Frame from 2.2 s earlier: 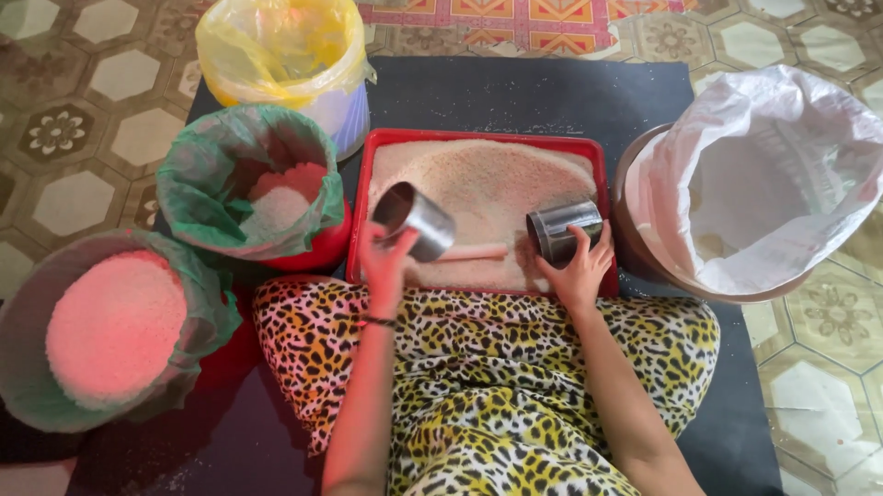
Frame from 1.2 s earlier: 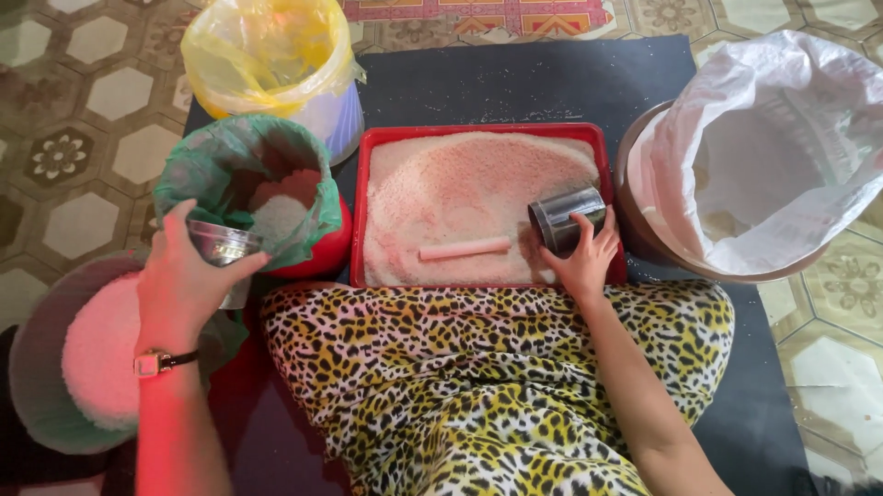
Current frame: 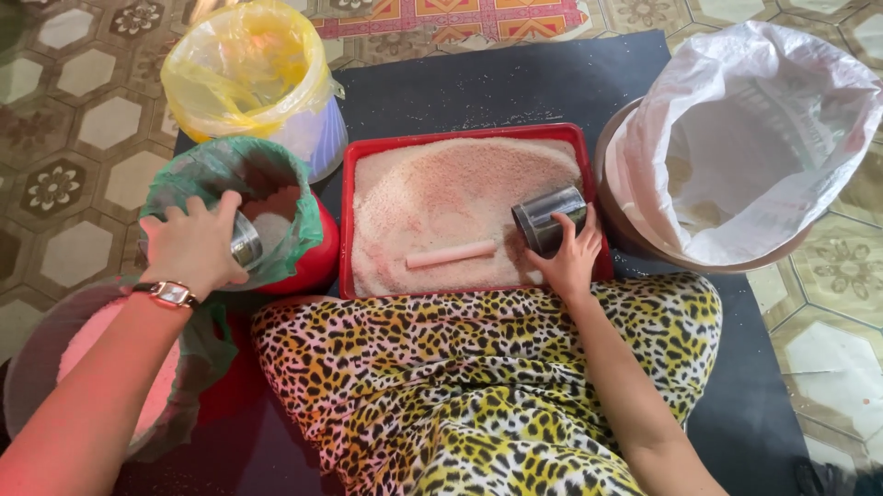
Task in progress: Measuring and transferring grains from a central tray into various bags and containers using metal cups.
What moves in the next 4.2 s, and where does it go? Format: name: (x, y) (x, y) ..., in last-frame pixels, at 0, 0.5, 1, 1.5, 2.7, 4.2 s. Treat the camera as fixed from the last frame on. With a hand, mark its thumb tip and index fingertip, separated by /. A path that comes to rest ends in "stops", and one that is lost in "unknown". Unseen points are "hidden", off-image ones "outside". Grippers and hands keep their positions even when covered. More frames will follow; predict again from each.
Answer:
small steel cup: (232, 241) (391, 192) (424, 210) (458, 213) (458, 217) (464, 220)
large steel cup: (550, 219) (551, 220) (555, 211) (531, 195) (493, 170) (550, 222)
short white leveling pipe: (451, 254) (451, 254) (451, 254) (451, 254) (451, 254) (462, 205)
left hand: (233, 274)/(224, 207) (404, 226)/(377, 175) (437, 215)/(413, 209) (472, 209)/(462, 212) (481, 244)/(473, 229) (460, 213)/(458, 197)
right hand: (529, 252)/(554, 214) (523, 252)/(556, 213) (523, 245)/(557, 205) (506, 216)/(538, 184) (475, 215)/(492, 167) (522, 253)/(554, 216)

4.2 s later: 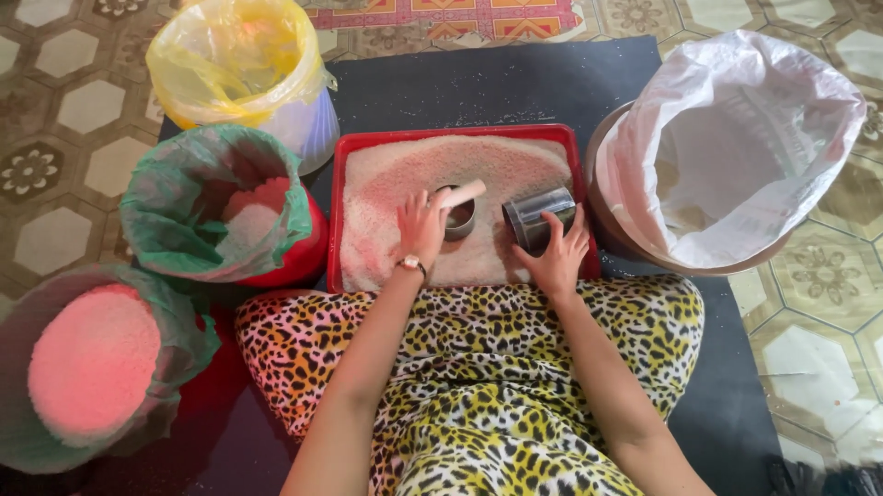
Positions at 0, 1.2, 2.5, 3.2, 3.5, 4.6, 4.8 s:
small steel cup: (454, 214) (343, 229) (181, 284) (217, 242) (227, 225) (383, 218) (449, 232)
short white leveling pipe: (453, 198) (420, 204) stops
left hand: (450, 207)/(449, 191) (366, 240)/(307, 232) (207, 260)/(128, 254) (255, 240)/(183, 214) (260, 244)/(200, 205) (398, 248)/(374, 201) (464, 260)/(431, 232)

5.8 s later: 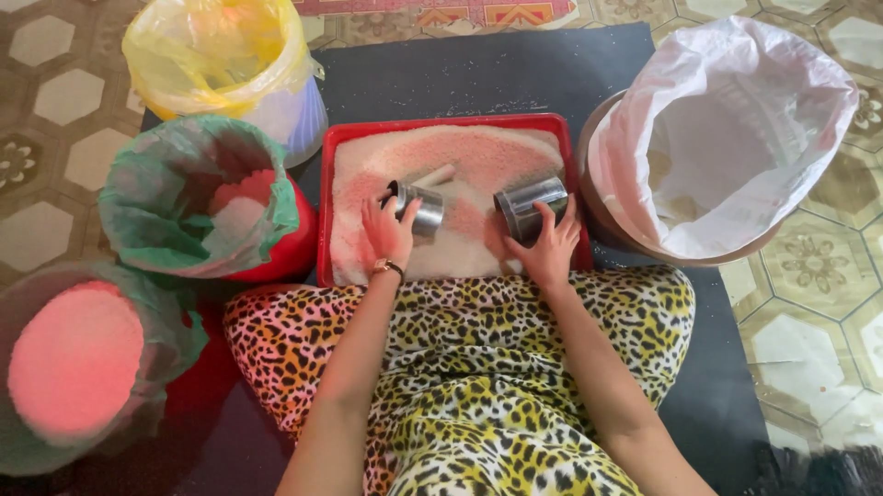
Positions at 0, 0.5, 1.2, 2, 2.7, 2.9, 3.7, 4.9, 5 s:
small steel cup: (417, 208) (448, 231) (443, 217) (440, 224) (440, 224) (440, 224) (440, 224) (419, 204) (391, 213)
large steel cup: (533, 207) (512, 208) (509, 208) (490, 173) (499, 184) (514, 215) (531, 212) stops
short white leveling pipe: (429, 179) (429, 179) (429, 179) (429, 179) (429, 179) (399, 189) (444, 217) (459, 252) (459, 252)
left hand: (427, 201)/(404, 206) (453, 229)/(440, 233) (463, 225)/(462, 221) (412, 203)/(395, 206) (418, 197)/(408, 194) (408, 196)/(404, 193) (444, 233)/(445, 214) (441, 222)/(389, 178) (415, 229)/(341, 193)
right hand: (503, 241)/(536, 202) (483, 233)/(518, 199) (495, 221)/(536, 195) (466, 218)/(491, 173) (479, 228)/(493, 193) (493, 249)/(510, 213) (501, 241)/(536, 206) stops

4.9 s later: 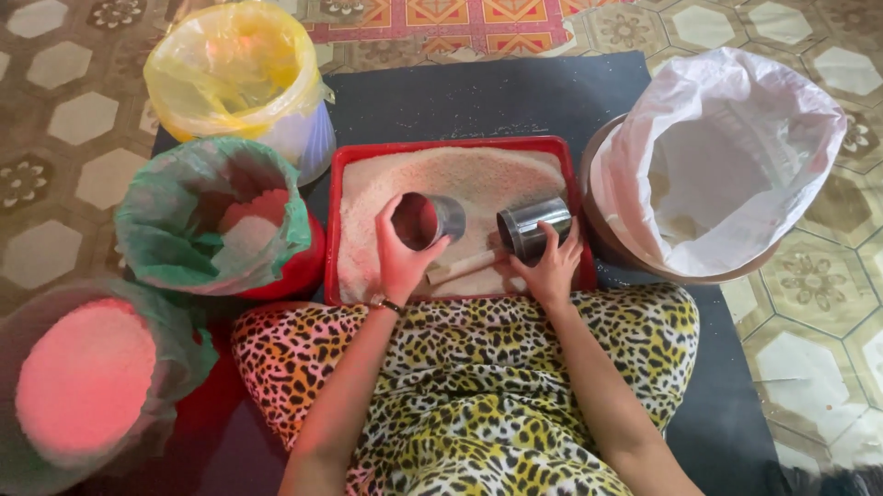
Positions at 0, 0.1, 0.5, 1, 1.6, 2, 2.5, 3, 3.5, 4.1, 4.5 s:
small steel cup: (428, 220) (401, 229) (170, 334) (127, 303) (127, 267) (226, 214) (342, 227) (383, 216) (429, 240) (455, 225) (451, 230)
large steel cup: (535, 227) (535, 227) (535, 227) (532, 229) (532, 228) (533, 227) (533, 226) (537, 210) (500, 218) (525, 206) (512, 189)
left hand: (449, 238)/(398, 195) (424, 244)/(352, 209) (192, 344)/(73, 342) (170, 300)/(85, 243) (195, 252)/(187, 222) (244, 245)/(244, 190) (350, 257)/(345, 238) (397, 227)/(384, 218) (444, 241)/(434, 234) (467, 243)/(475, 230) (477, 258)/(472, 248)
right hand: (507, 258)/(540, 222) (508, 257)/(540, 221) (514, 259)/(542, 223) (513, 258)/(540, 222) (511, 259)/(538, 221) (509, 258)/(540, 221) (506, 256)/(538, 217) (504, 237)/(541, 202) (483, 246)/(507, 204) (518, 211)/(556, 190) (490, 225)/(524, 181)

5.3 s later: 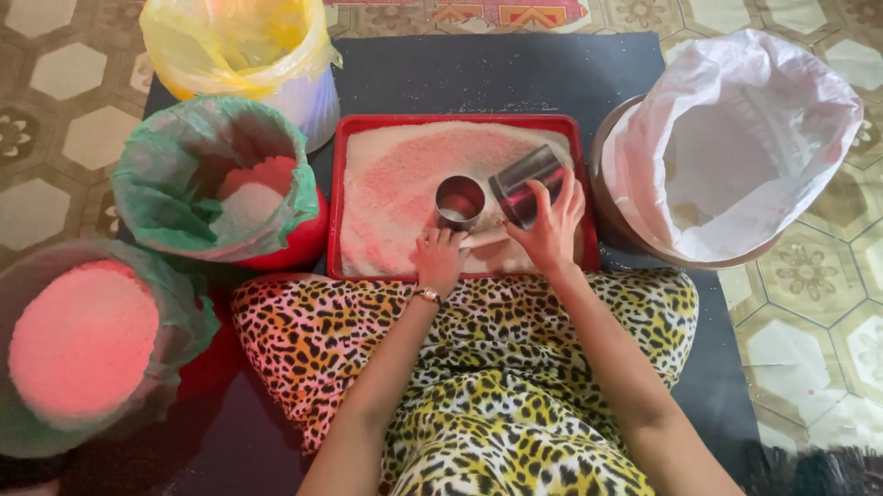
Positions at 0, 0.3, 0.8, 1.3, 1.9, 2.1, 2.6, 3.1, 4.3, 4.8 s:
small steel cup: (459, 203) (459, 203) (459, 203) (459, 203) (459, 203) (459, 203) (460, 201) (459, 203) (441, 174) (317, 112)
large steel cup: (530, 183) (551, 209) (557, 208) (555, 209) (556, 204) (557, 206) (554, 207) (549, 204) (489, 253) (489, 253)
short white leveling pipe: (477, 241) (475, 243) (469, 244) (459, 223) (469, 179) (476, 202) (472, 245) stops
left hand: (470, 248)/(464, 234) (465, 250)/(457, 237) (460, 251)/(458, 235) (452, 234)/(447, 214) (462, 189)/(465, 174) (469, 214)/(474, 196) (478, 230)/(467, 215) (484, 223)/(457, 183) (420, 233)/(390, 217) (438, 272)/(428, 259)
right hand: (504, 222)/(528, 182) (517, 237)/(554, 202) (516, 237)/(555, 204) (516, 236)/(554, 204) (516, 235)/(556, 202) (516, 236)/(555, 202) (516, 238)/(553, 204) (516, 239)/(553, 204) (419, 223)/(458, 142) (353, 140)/(279, 68)

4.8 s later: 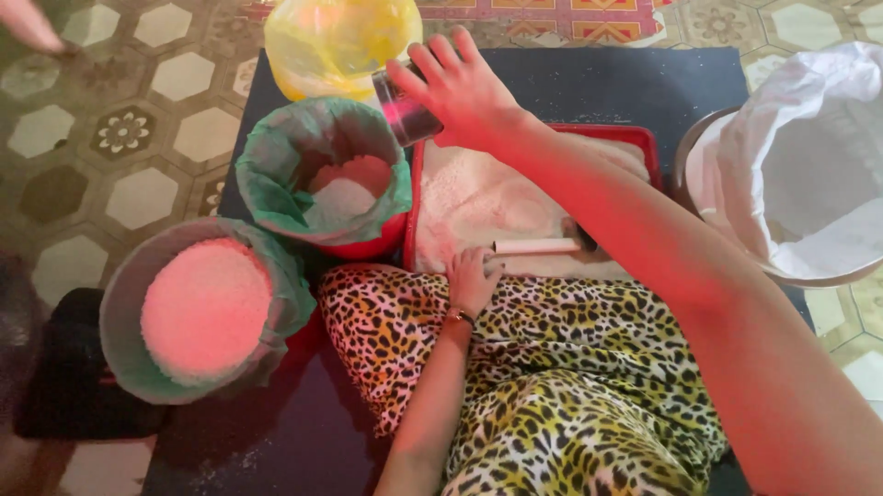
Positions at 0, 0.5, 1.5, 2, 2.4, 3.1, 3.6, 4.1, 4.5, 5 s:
small steel cup: (410, 102) (343, 85) (513, 203) (510, 193) (487, 202) (511, 185) (528, 198) stops
large steel cup: (585, 234) (585, 234) (585, 234) (661, 187) (645, 163) (652, 181) (704, 159) (802, 89) (734, 104) (607, 192)
left hand: (501, 267)/(491, 253) (501, 268)/(492, 256) (482, 237)/(467, 233) (497, 192)/(489, 191) (481, 202)/(475, 203) (520, 199)/(521, 194) (539, 220)/(536, 212) (501, 241)/(488, 238) (510, 252)/(505, 240) (513, 257)/(507, 242)
right hand: (444, 129)/(393, 56) (352, 61)/(315, 49) (531, 223)/(524, 185) (576, 210)/(620, 183) (547, 199)/(590, 169) (579, 195)/(615, 187) (586, 187)/(630, 166) (561, 182)/(606, 131) (550, 187)/(583, 135) (608, 184)/(616, 198)

